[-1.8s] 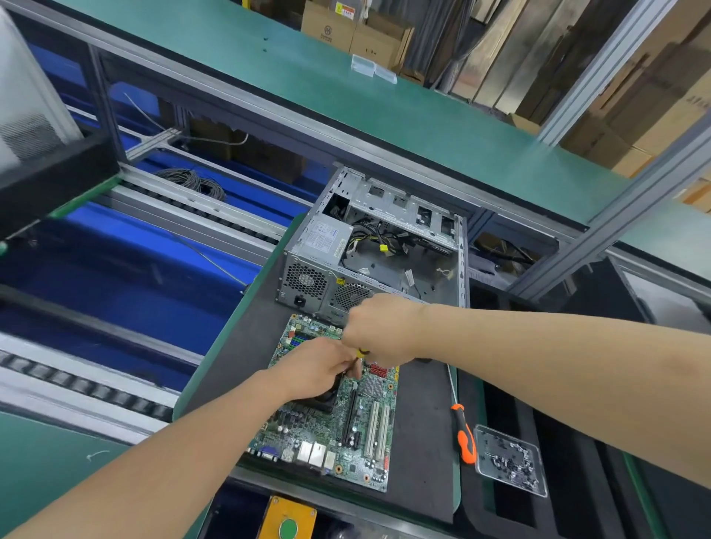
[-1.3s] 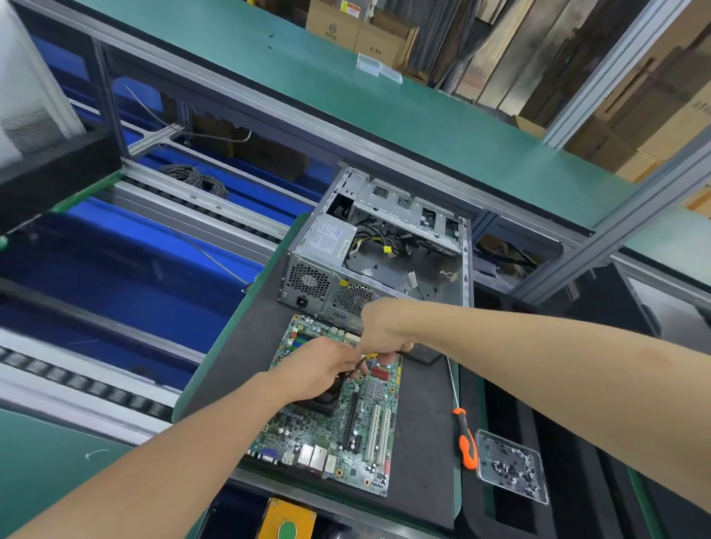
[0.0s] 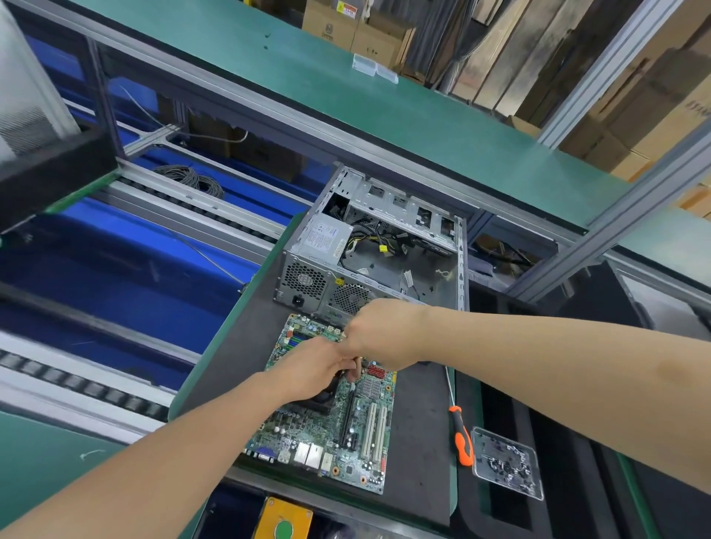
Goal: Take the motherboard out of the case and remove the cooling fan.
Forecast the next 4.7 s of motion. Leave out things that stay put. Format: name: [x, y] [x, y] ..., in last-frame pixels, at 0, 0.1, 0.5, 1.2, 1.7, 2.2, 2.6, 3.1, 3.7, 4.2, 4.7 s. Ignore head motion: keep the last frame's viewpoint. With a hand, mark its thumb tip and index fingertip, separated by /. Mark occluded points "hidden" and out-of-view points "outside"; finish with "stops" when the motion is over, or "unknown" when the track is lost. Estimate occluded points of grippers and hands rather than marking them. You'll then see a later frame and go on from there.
yellow-handled screwdriver: [357, 358] [362, 345] [361, 353] [367, 351] [366, 351] [364, 352] [358, 360] [371, 368] [386, 381] [359, 387] [313, 357]
left hand: [349, 359]/[353, 374] [345, 360]/[351, 374] [352, 360]/[355, 373] [351, 361]/[348, 379] [349, 361]/[359, 370] [350, 362]/[352, 375] [350, 363]/[362, 366] [340, 354]/[357, 362] [338, 371]/[332, 371] [337, 383]/[343, 387] [297, 358]/[316, 352]
right hand: [369, 345]/[355, 346] [353, 348]/[374, 337] [351, 343]/[386, 351] [358, 336]/[378, 356] [373, 344]/[348, 353] [358, 339]/[384, 353] [376, 340]/[355, 349] [374, 360]/[394, 360] [396, 366]/[413, 369] [363, 376]/[384, 381] [323, 353]/[339, 355]

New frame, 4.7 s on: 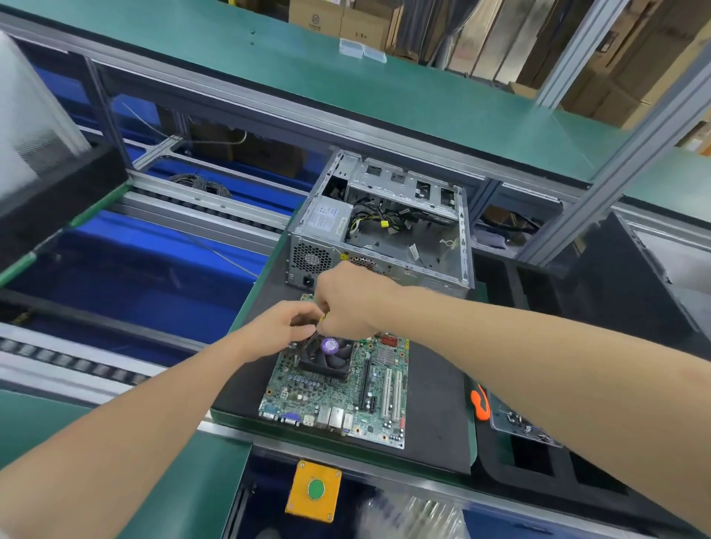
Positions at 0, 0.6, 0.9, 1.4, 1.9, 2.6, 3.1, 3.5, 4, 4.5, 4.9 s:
yellow-handled screwdriver: [321, 320] [297, 326] stops
left hand: [311, 331]/[327, 323] [294, 365]/[294, 357] [297, 365]/[295, 356] [295, 363]/[298, 355] [300, 343]/[307, 336] [301, 333]/[315, 334] stops
right hand: [331, 317]/[345, 316] [311, 314]/[318, 312] [310, 316]/[318, 315] [309, 313]/[318, 311] [295, 328]/[307, 313] [301, 326]/[308, 329] [288, 314]/[325, 335] [305, 320]/[309, 323] [287, 316]/[318, 330] [310, 318]/[299, 324] [280, 316]/[320, 326]

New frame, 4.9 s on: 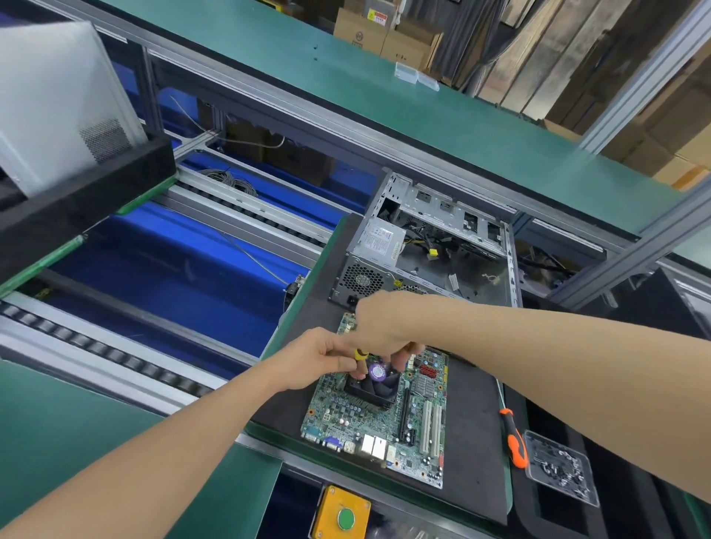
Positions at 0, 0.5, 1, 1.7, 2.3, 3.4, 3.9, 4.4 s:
yellow-handled screwdriver: [360, 355] [366, 327] [378, 324] [371, 329] [372, 324] [366, 329] [377, 327] [427, 346]
left hand: [356, 363]/[368, 364] [336, 350]/[348, 350] [333, 350]/[348, 347] [350, 357]/[350, 344] [346, 358]/[350, 343] [365, 350]/[363, 345] [371, 339]/[382, 337] [378, 419]/[385, 357]
right hand: [343, 341]/[384, 357] [378, 320]/[389, 319] [394, 316]/[401, 312] [385, 317]/[392, 311] [381, 324]/[383, 322] [374, 317]/[360, 321] [366, 310]/[395, 325] [427, 335]/[443, 341]

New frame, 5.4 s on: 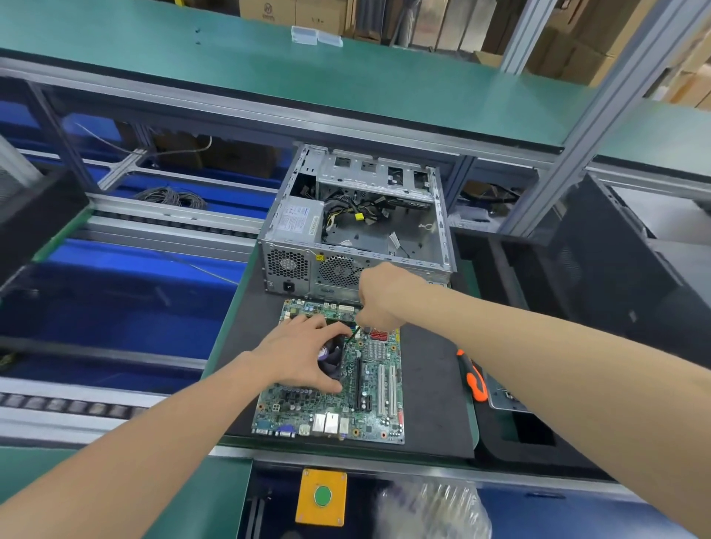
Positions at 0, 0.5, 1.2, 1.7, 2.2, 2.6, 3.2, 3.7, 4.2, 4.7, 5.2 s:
yellow-handled screwdriver: [358, 329] [357, 331] [364, 327] [360, 326] [362, 326] [362, 326] [362, 325] [362, 325] [356, 323] [348, 321] [363, 344]
left hand: [343, 389]/[348, 331] [341, 389]/[350, 337] [359, 332]/[369, 336] [355, 333]/[368, 336] [355, 333]/[367, 334] [353, 335]/[361, 341] [352, 334]/[357, 335] [354, 336]/[362, 337] [351, 334]/[358, 339] [351, 334]/[358, 333] [335, 393]/[353, 350]
right hand: [367, 309]/[379, 306] [372, 308]/[382, 305] [348, 315]/[380, 322] [364, 319]/[360, 321] [355, 321]/[373, 334] [370, 317]/[356, 324] [350, 320]/[359, 319] [356, 316]/[378, 326] [359, 315]/[357, 319] [356, 309]/[354, 302] [365, 344]/[384, 334]

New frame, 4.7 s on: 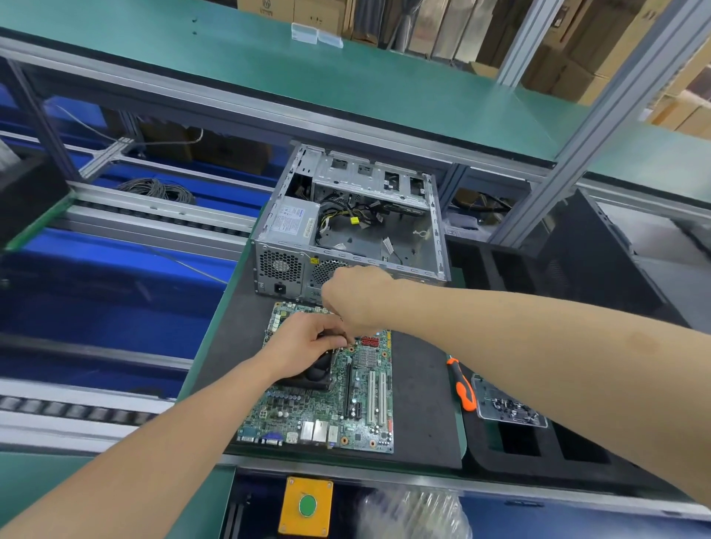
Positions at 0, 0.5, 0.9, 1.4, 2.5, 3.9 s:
yellow-handled screwdriver: [342, 328] [357, 352] [352, 353] [346, 361] hidden hidden
left hand: [343, 340]/[350, 340] [325, 400]/[344, 356] [326, 403]/[343, 364] [333, 398]/[339, 374] [348, 368]/[354, 372] [344, 372]/[349, 373]
right hand: [350, 316]/[349, 309] [359, 351]/[379, 343] [343, 349]/[371, 345] [345, 348]/[366, 343] [329, 344]/[369, 351] [349, 353]/[346, 353]

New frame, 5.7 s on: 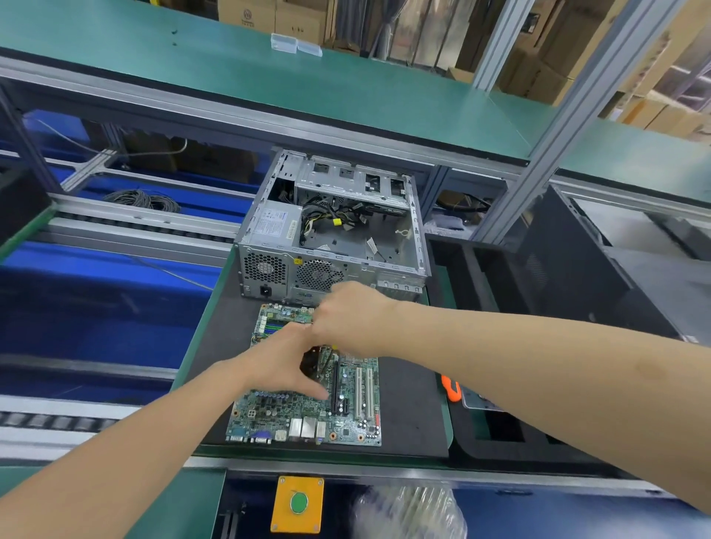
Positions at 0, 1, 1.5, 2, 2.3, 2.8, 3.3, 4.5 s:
yellow-handled screwdriver: [332, 351] [348, 340] [345, 347] [334, 353] [329, 362] [329, 363] hidden hidden
left hand: [333, 397]/[346, 345] [318, 400]/[317, 343] [318, 398]/[319, 343] [320, 401]/[333, 345] [318, 392]/[325, 376] [318, 389]/[324, 371] [335, 369]/[324, 364] [330, 373]/[329, 369]
right hand: [338, 329]/[329, 331] [352, 322]/[359, 314] [353, 327]/[361, 323] [341, 333]/[350, 337] [327, 336]/[345, 334] [320, 337]/[341, 333] [314, 353]/[338, 344] [329, 343]/[338, 339]

